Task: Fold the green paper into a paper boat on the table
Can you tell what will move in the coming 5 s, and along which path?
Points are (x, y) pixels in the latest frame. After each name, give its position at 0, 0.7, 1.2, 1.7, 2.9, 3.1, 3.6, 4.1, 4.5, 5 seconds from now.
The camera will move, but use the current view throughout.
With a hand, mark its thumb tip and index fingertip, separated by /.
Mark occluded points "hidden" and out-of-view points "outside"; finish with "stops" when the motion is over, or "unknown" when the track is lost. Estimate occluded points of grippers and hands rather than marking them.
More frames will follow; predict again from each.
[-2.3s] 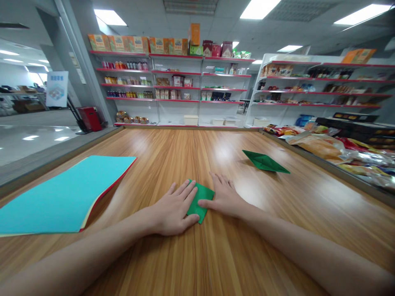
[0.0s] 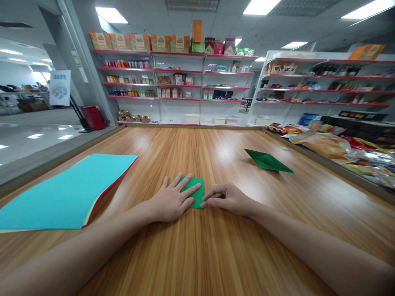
right hand: (207, 205)/(202, 204) (206, 202)/(203, 205) (207, 192)/(204, 194) (209, 186)/(207, 188) (215, 181)/(208, 179) (213, 191)/(207, 189) (216, 208)/(207, 209) (208, 214)/(209, 216) (210, 214)/(213, 218) (209, 198)/(213, 203)

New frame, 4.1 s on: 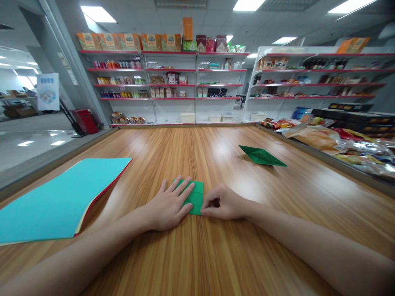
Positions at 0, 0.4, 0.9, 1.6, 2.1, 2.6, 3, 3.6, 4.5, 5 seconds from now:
green paper folded into a square: (189, 198) (190, 198) (189, 198) (188, 199) (187, 199) (192, 206) (201, 217) (201, 216) (198, 208) (193, 201)
right hand: (204, 213)/(205, 215) (205, 212)/(209, 217) (204, 196)/(209, 201) (210, 211)/(217, 214) (209, 213)/(215, 216) (211, 212)/(216, 215) (206, 214)/(208, 217) (205, 214)/(206, 215) (213, 214)/(217, 217) (219, 212)/(223, 217)

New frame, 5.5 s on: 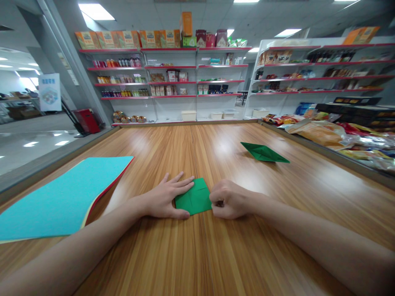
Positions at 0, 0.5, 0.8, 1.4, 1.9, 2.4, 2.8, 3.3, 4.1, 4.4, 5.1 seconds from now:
green paper folded into a square: (194, 197) (194, 199) (196, 201) (198, 205) (206, 218) (207, 219) (199, 206) (191, 196) (203, 213) (206, 217) (189, 193)
right hand: (217, 207)/(222, 209) (213, 206)/(219, 209) (212, 208)/(218, 211) (211, 209)/(217, 212) (210, 210)/(214, 213) (208, 212)/(211, 215) (213, 213)/(218, 216) (215, 208)/(221, 212) (209, 212)/(212, 215) (206, 210)/(211, 211) (202, 203)/(197, 193)

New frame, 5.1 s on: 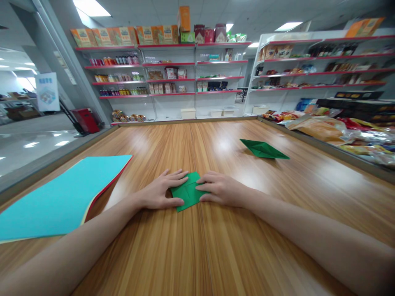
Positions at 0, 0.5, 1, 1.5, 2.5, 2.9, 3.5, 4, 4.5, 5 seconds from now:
green paper folded into a square: (188, 191) (189, 185) (193, 188) (192, 187) (197, 177) (191, 185) (197, 195) (188, 190) (188, 182) (188, 176)
left hand: (183, 204)/(192, 178) (190, 195)/(182, 162) (188, 185)/(190, 187) (186, 182)/(189, 185) (184, 178)/(191, 177) (184, 179)/(189, 173) (191, 188)/(195, 186) (179, 168)/(190, 174) (181, 176)/(185, 166) (183, 187)/(189, 169)
right hand: (201, 200)/(196, 191) (203, 182)/(201, 163) (201, 183)/(196, 187) (201, 181)/(198, 188) (208, 167)/(208, 178) (204, 177)/(204, 186) (200, 178)/(199, 175) (200, 200)/(195, 200) (197, 202)/(185, 196) (196, 198)/(187, 187)

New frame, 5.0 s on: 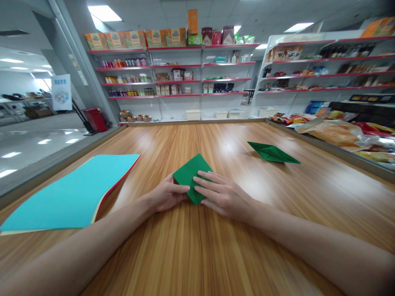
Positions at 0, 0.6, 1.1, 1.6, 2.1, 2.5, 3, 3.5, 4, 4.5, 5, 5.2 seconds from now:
green paper folded into a square: (196, 178) (195, 178) (194, 182) (196, 181) (196, 179) (201, 180) (202, 186) (201, 191) (199, 202) (198, 194) (201, 194) (201, 198)
left hand: (191, 190)/(196, 171) (190, 190)/(196, 175) (179, 164)/(196, 174) (189, 176)/(195, 165) (192, 194)/(195, 167) (193, 194)/(190, 187) (201, 200)/(205, 188) (196, 192)/(206, 187) (200, 201)/(205, 192) (196, 187)/(197, 196) (205, 195)/(209, 188) (203, 191)/(207, 197)
right hand: (203, 201)/(195, 189) (205, 199)/(194, 188) (207, 196)/(194, 190) (210, 192)/(198, 188) (211, 191)/(200, 187) (208, 189)/(208, 178) (208, 191)/(205, 181) (210, 190)/(205, 187) (207, 199)/(203, 197) (209, 184)/(201, 174) (209, 187)/(201, 176) (209, 189)/(200, 178)

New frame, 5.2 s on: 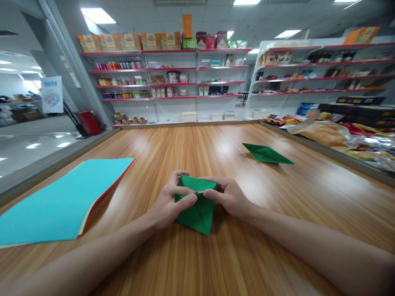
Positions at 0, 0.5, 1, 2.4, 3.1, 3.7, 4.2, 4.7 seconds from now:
green paper folded into a square: (196, 204) (197, 203) (198, 204) (200, 206) (200, 209) (199, 203) (202, 209) (204, 214)
left hand: (198, 197)/(201, 202) (194, 192)/(198, 205) (195, 188)/(200, 200) (198, 187)/(194, 206) (195, 187)/(188, 207) (196, 189)/(193, 203) (197, 191)/(195, 204) (197, 192)/(195, 208)
right hand: (204, 194)/(195, 182) (211, 185)/(197, 182) (211, 182)/(199, 187) (211, 182)/(216, 198) (209, 192)/(217, 203) (209, 186)/(211, 196) (207, 188)/(204, 187) (208, 192)/(217, 201)

